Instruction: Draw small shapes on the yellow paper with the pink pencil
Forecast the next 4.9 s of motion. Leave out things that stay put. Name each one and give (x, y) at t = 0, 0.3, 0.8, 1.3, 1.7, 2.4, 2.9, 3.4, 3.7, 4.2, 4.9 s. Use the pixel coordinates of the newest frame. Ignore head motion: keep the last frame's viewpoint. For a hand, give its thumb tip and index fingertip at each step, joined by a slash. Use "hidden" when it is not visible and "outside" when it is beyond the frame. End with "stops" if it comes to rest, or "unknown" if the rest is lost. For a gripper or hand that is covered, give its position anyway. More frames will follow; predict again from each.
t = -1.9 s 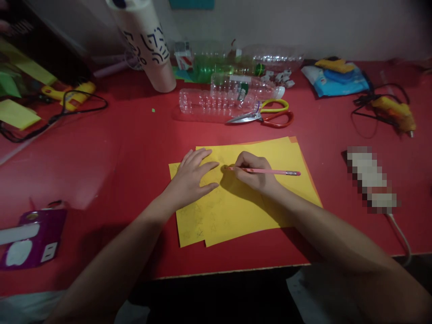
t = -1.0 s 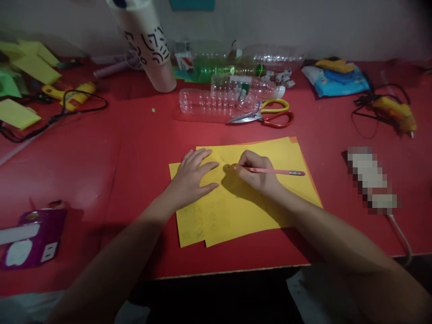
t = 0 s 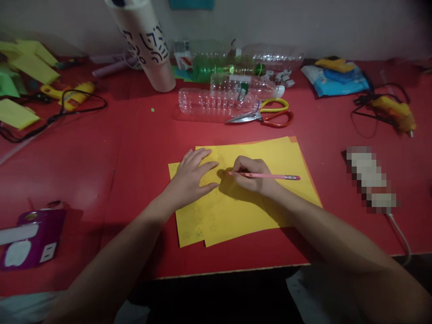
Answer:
yellow paper sheet with pencil drawings: (211, 193) (211, 193) (211, 193) (209, 184) stops
left hand: (217, 182)/(218, 167) (217, 182)/(217, 167) (216, 182)/(218, 167) (211, 174)/(213, 165) (214, 180)/(215, 166) stops

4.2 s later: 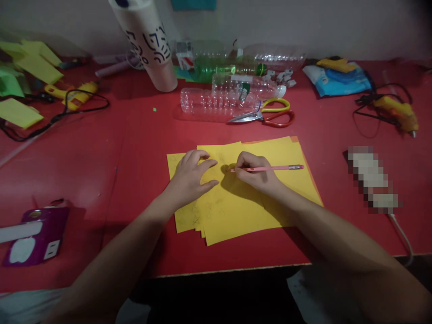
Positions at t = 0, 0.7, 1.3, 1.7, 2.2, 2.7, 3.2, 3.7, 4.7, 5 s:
pink pencil: (267, 168) (268, 168) (262, 171) (260, 172) (262, 172) (266, 170) (268, 169) (267, 171) (261, 177) (276, 165)
right hand: (237, 171)/(243, 172) (238, 173)/(243, 174) (233, 172)/(238, 174) (230, 172)/(235, 174) (232, 171)/(237, 174) (236, 169)/(242, 172) (238, 169)/(243, 172) (237, 170)/(243, 173) (231, 175)/(236, 178) (238, 160)/(243, 168)

